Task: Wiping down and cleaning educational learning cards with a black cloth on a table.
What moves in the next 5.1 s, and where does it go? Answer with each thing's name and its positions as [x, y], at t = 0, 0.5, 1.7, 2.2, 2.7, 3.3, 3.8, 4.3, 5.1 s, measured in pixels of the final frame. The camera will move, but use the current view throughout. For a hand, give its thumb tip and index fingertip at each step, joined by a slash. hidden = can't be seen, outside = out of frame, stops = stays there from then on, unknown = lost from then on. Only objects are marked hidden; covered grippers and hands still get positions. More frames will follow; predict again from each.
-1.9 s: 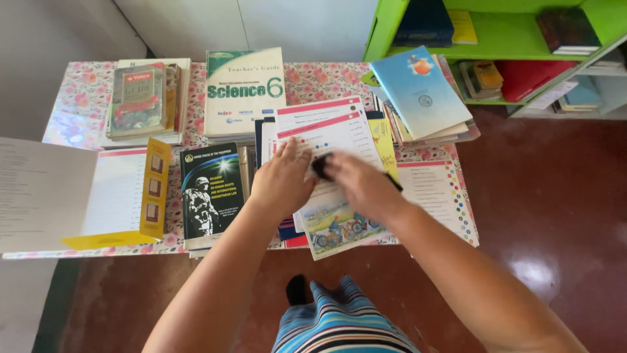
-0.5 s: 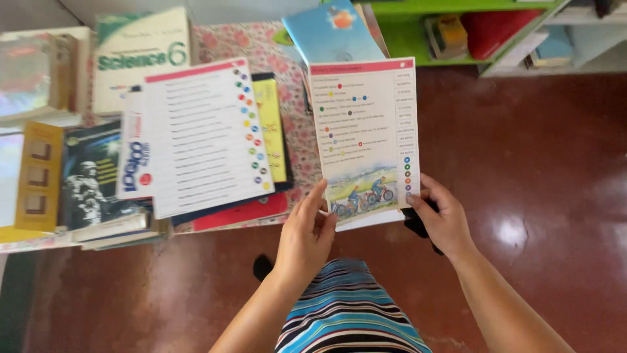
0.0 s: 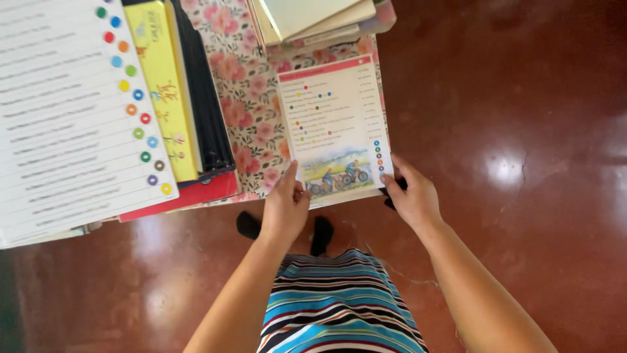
black cloth: [394, 192] [395, 197] [141, 44] [147, 14] [134, 244] outside [62, 11] outside outside
learning card with bicycle picture: [335, 132] [332, 139] [179, 182] stops
learning card with two pink grids and cartoon: [69, 113] [69, 113] [108, 131] [73, 137] [155, 128] [95, 121] [93, 114] stops
left hand: [309, 193]/[295, 160] [312, 194]/[294, 164] [79, 182]/[79, 154] [41, 183]/[47, 150] [91, 23]/outside outside outside outside outside
right hand: [384, 178]/[391, 155] [384, 187]/[387, 159] [159, 66]/[137, 30] [151, 24]/outside [130, 241]/[117, 202] outside [73, 57]/[69, 41] [121, 35]/outside outside

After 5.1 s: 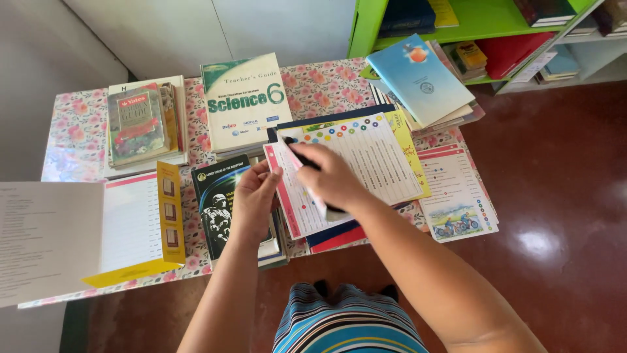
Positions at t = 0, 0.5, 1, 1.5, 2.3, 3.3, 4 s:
black cloth: [312, 169] [361, 154] [411, 139] [374, 113] [467, 118] [339, 193] [353, 103]
learning card with two pink grids and cartoon: [351, 169] [383, 134] [341, 177] [338, 182] [349, 174] [368, 169] [356, 177]
left hand: [277, 171]/[278, 162] [292, 165]/[283, 144] [289, 178]/[266, 148] [288, 180]/[265, 151] [281, 165]/[271, 161] [327, 166]/[322, 158] [340, 192]/[320, 156]
right hand: [298, 171]/[293, 142] [460, 106]/[429, 60] [431, 120]/[416, 101] [379, 127]/[380, 106] [477, 112]/[485, 88] [346, 205]/[338, 181] [359, 115]/[357, 96]

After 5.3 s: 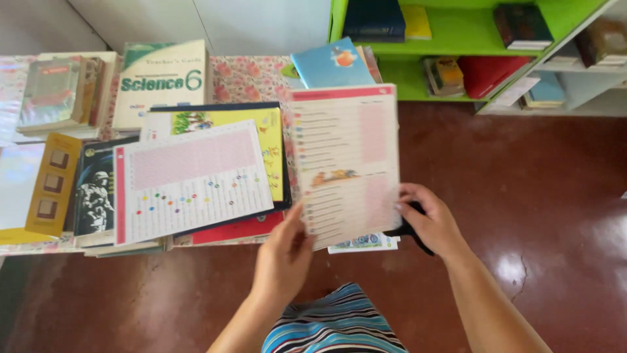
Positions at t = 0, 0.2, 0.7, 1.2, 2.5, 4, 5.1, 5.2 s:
black cloth: [411, 226] [426, 252] [394, 237] [394, 237] [234, 156] [294, 198] [237, 144] [220, 145]
learning card with two pink grids and cartoon: [347, 165] [380, 195] [350, 203] [347, 200] [338, 201] stops
learning card with large pink word-search grid: [193, 182] [193, 182] [193, 182] [193, 182] [183, 164] [185, 156] [201, 164] [201, 173]
left hand: [311, 238]/[301, 204] [347, 247]/[340, 217] [324, 241]/[314, 219] [326, 242]/[308, 216] [181, 167]/[174, 142] [233, 182]/[204, 145] [213, 212]/[176, 145] [206, 216]/[181, 147]
right hand: [398, 208]/[398, 191] [418, 233]/[419, 220] [389, 231]/[389, 215] [391, 230]/[389, 211] [240, 156]/[245, 128] [297, 211]/[289, 185] [238, 155]/[226, 132] [230, 151]/[221, 126]

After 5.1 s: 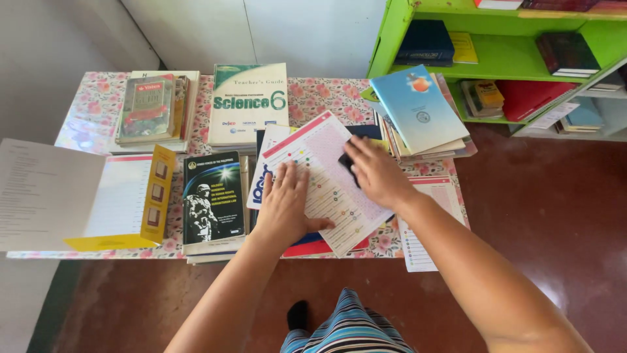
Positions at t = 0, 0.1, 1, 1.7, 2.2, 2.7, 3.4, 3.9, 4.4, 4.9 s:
black cloth: [349, 164] [331, 164] [358, 139] [261, 132] [331, 161] [319, 202] [361, 166] [311, 134] [337, 123] [301, 179]
learning card with large pink word-search grid: [330, 182] [331, 191] [330, 177] [316, 177] [313, 174] [320, 165] [326, 171] [329, 180] [328, 182] [334, 172]
left hand: [332, 228]/[298, 164] [326, 232]/[302, 166] [314, 217]/[297, 152] [291, 215]/[258, 159] [295, 213]/[256, 157] [277, 185]/[255, 149] [289, 182]/[274, 144] [290, 184]/[283, 164] [290, 185]/[284, 155] [286, 179]/[283, 152]
right hand: [350, 174]/[339, 152] [341, 170]/[333, 146] [366, 156]/[354, 136] [268, 140]/[257, 123] [324, 181]/[317, 163] [323, 220]/[308, 190] [363, 181]/[366, 153] [310, 161]/[304, 134] [330, 149]/[327, 131] [301, 216]/[300, 189]

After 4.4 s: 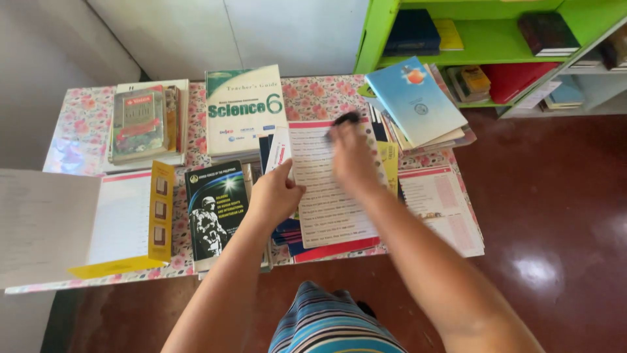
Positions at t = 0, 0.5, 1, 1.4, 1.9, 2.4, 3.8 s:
black cloth: [344, 123] [316, 185] [483, 220] [517, 222] [457, 228] [470, 234] [466, 237]
learning card with large pink word-search grid: [336, 182] [343, 173] [414, 142] [482, 191] [425, 211] [440, 217] [435, 209]
stack of pink-edged learning cards: hidden hidden hidden hidden [425, 214] [440, 219] [435, 211]
left hand: [303, 190]/[292, 160] [298, 185]/[292, 157] [376, 168]/[370, 133] [462, 206]/[455, 182] [402, 217]/[394, 211] [422, 220]/[409, 209] [409, 228]/[396, 207]
right hand: [339, 150]/[333, 131] [320, 222]/[317, 195] [497, 204]/[488, 212] [515, 200]/[507, 193] [456, 209]/[456, 206] [464, 215]/[462, 214] [466, 220]/[467, 199]

